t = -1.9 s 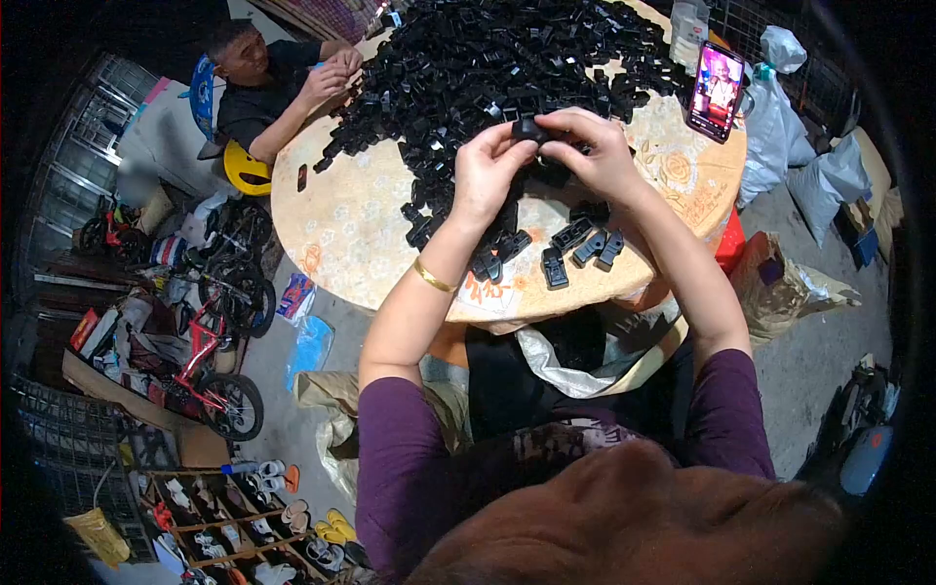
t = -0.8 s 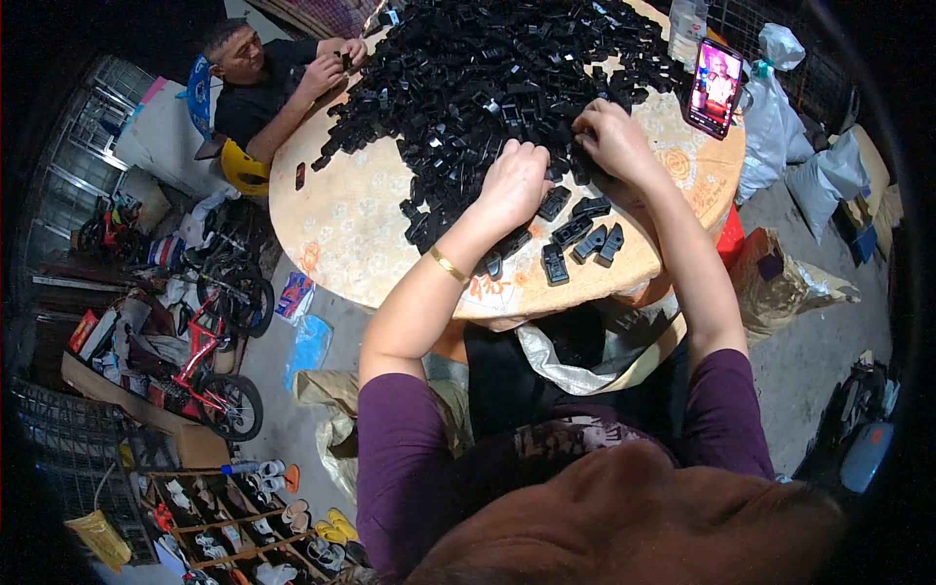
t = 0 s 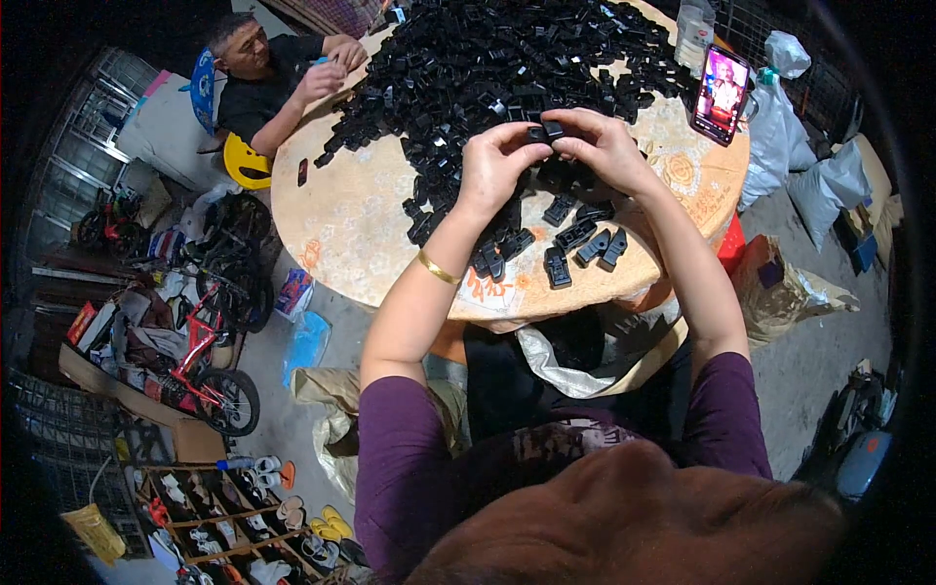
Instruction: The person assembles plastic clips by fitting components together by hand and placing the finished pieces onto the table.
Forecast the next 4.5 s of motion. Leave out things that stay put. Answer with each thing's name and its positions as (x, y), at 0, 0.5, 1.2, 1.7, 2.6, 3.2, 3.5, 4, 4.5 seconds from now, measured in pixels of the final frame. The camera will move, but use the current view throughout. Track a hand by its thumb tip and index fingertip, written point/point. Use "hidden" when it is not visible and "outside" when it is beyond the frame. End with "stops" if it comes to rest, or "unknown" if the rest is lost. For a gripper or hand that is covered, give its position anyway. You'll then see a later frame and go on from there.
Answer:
black plastic clip: (594, 212) (594, 212) (594, 212) (594, 212) (594, 212) (594, 212) (611, 209) (612, 217) (612, 217)
black plastic clip: (543, 133) (539, 131) (543, 138) (565, 223) (552, 237) stops
black plastic clip: hidden hidden hidden hidden (539, 133) (535, 145) (581, 211) (579, 220) (579, 220)
black plastic clip: hidden hidden hidden hidden hidden hidden hidden (561, 175) (530, 144)
left hand: (545, 149)/(539, 132) (542, 147)/(536, 128) (552, 143)/(548, 123) (586, 202)/(590, 198) (541, 148)/(534, 121) (549, 150)/(543, 117) (589, 219)/(606, 203) (555, 187)/(562, 168) (540, 155)/(531, 135)
right hand: (558, 144)/(546, 120) (553, 143)/(542, 112) (549, 148)/(543, 109) (575, 158)/(586, 147) (555, 145)/(549, 123) (599, 102)/(596, 93) (626, 179)/(631, 157) (582, 150)/(590, 131) (558, 112)/(550, 91)

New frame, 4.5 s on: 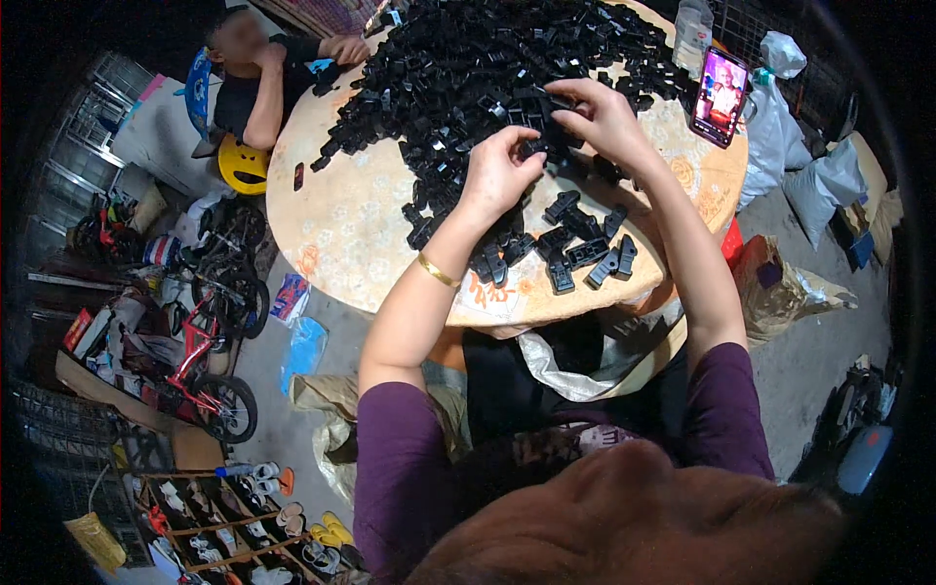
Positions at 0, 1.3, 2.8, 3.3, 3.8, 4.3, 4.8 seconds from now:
black plastic clip: (529, 148) (528, 133) (580, 209) (599, 209) stops
left hand: (541, 159)/(532, 139) (518, 128)/(530, 122) (585, 230)/(601, 208) (519, 168)/(506, 159) (530, 140)/(531, 130) (509, 122)/(528, 134) (509, 113)/(530, 140)
right hand: (559, 116)/(551, 95) (557, 130)/(543, 101) (568, 163)/(565, 149) (575, 101)/(582, 87) (584, 86)/(572, 77) (555, 127)/(545, 102) (555, 139)/(540, 108)

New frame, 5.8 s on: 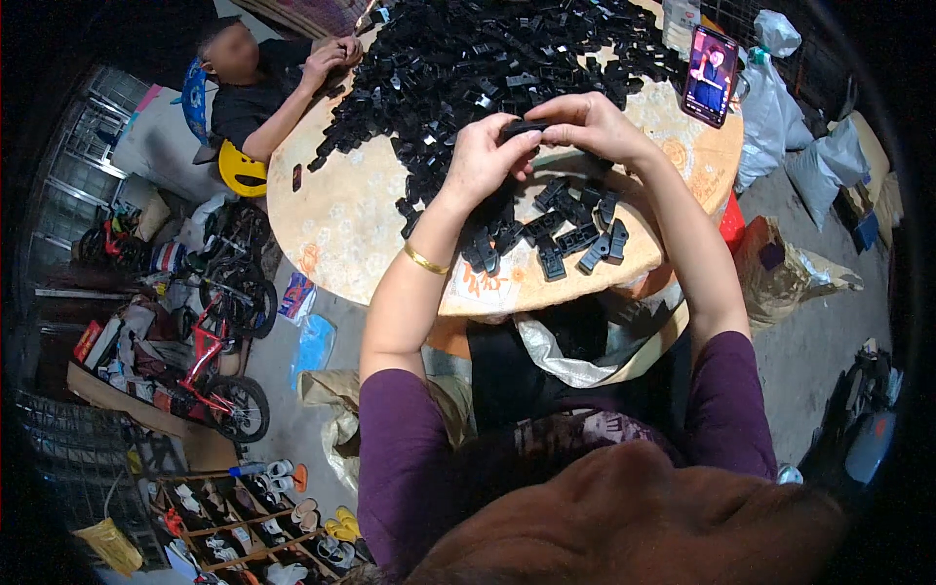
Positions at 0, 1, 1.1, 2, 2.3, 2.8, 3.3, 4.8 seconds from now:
black plastic clip: hidden hidden hidden hidden hidden (505, 108) (507, 109) (526, 155)
left hand: (537, 135)/(532, 140) (599, 334)/(643, 291) (603, 341)/(645, 297) (541, 183)/(538, 135) (508, 129)/(496, 124) (495, 115)/(486, 102) (510, 120)/(518, 111) (538, 168)/(537, 148)
right hand: (545, 133)/(528, 118) (632, 338)/(645, 275) (643, 318)/(653, 268) (568, 120)/(570, 113) (537, 90)/(543, 80) (517, 119)/(511, 95) (519, 111)/(518, 95) (538, 93)/(520, 74)

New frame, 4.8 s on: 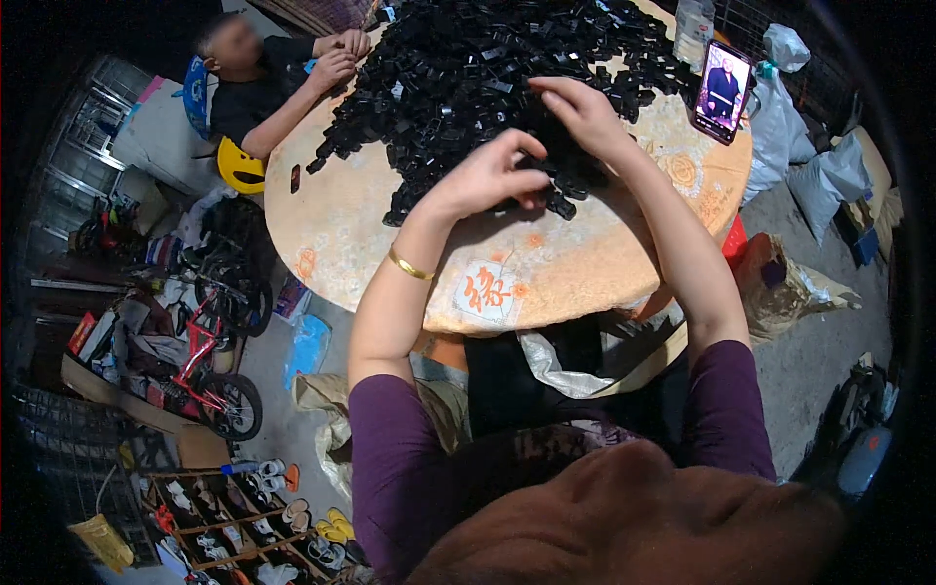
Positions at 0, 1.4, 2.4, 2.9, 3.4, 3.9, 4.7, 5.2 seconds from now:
black plastic clip: (532, 165) (577, 253) stops
black plastic clip: hidden (507, 127) (560, 238) stops
black plastic clip: hidden hidden hidden hidden (536, 96) (512, 124) (541, 214) (541, 214)
left hand: (545, 180)/(544, 158) (516, 128)/(507, 108) (519, 141)/(509, 132) (530, 105)/(546, 92) (536, 119)/(524, 93) (514, 108)/(506, 96) (498, 189)/(502, 164) (503, 150)/(499, 138)
right hand: (547, 101)/(529, 80) (518, 140)/(515, 115) (570, 141)/(560, 121) (565, 92)/(565, 71) (546, 108)/(540, 83) (520, 134)/(522, 109) (543, 116)/(542, 99) (525, 156)/(509, 133)

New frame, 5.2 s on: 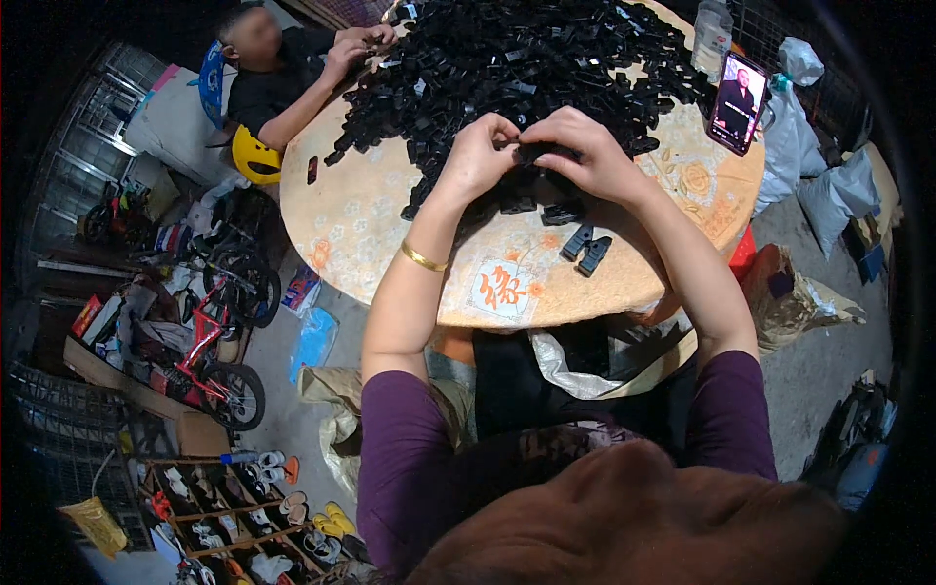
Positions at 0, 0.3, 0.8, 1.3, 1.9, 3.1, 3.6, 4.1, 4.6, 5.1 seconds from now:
black plastic clip: (522, 148) (526, 146) (535, 145) (554, 237) stops
black plastic clip: hidden hidden hidden hidden (525, 152) (538, 139) (567, 207) stops
black plastic clip: hidden hidden hidden hidden hidden hidden hidden (540, 135) (536, 150) (538, 116)
left hand: (523, 150)/(519, 139) (515, 128)/(536, 132) (543, 150)/(548, 131) (520, 205)/(523, 176) (527, 161)/(521, 136) (542, 144)/(532, 113) (534, 186)/(536, 165) (524, 130)/(540, 139) (515, 123)/(535, 138) (538, 128)/(534, 111)
right hand: (545, 158)/(531, 134) (548, 151)/(531, 127) (557, 133)/(550, 110) (604, 125)/(607, 108) (567, 150)/(549, 114) (541, 158)/(539, 133) (607, 107)/(607, 75) (556, 140)/(544, 106) (553, 157)/(535, 131) (551, 125)/(543, 103)

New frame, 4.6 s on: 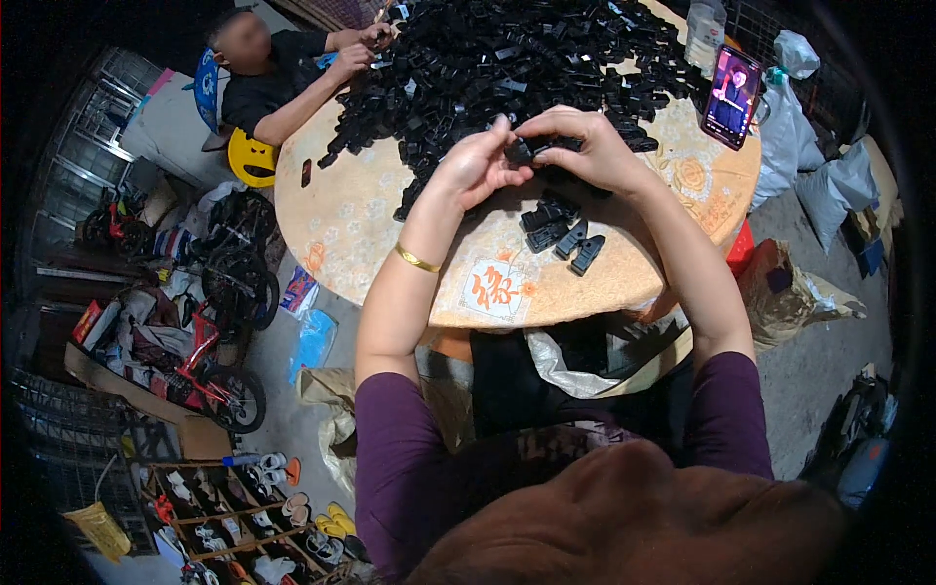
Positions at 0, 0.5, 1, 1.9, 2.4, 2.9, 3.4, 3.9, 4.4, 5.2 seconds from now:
black plastic clip: (525, 149) (526, 115) (527, 122) (623, 234) stops
black plastic clip: hidden hidden hidden hidden (533, 149) (535, 137) (539, 120) (539, 121) (536, 123) (554, 181)
left hand: (504, 123)/(525, 137) (528, 127)/(523, 110) (528, 129)/(522, 111) (552, 178)/(556, 162) (545, 159)/(538, 143) (536, 137)/(537, 126) (537, 126)/(539, 114) (539, 135)/(535, 120) (537, 141)/(532, 121) (565, 197)/(562, 172)
right hand: (543, 155)/(524, 130) (540, 124)/(532, 102) (546, 131)/(537, 102) (614, 126)/(627, 117) (611, 147)/(590, 129) (604, 138)/(587, 120) (560, 112)/(551, 96) (550, 122)/(543, 109) (556, 118)/(541, 98) (622, 108)/(629, 104)

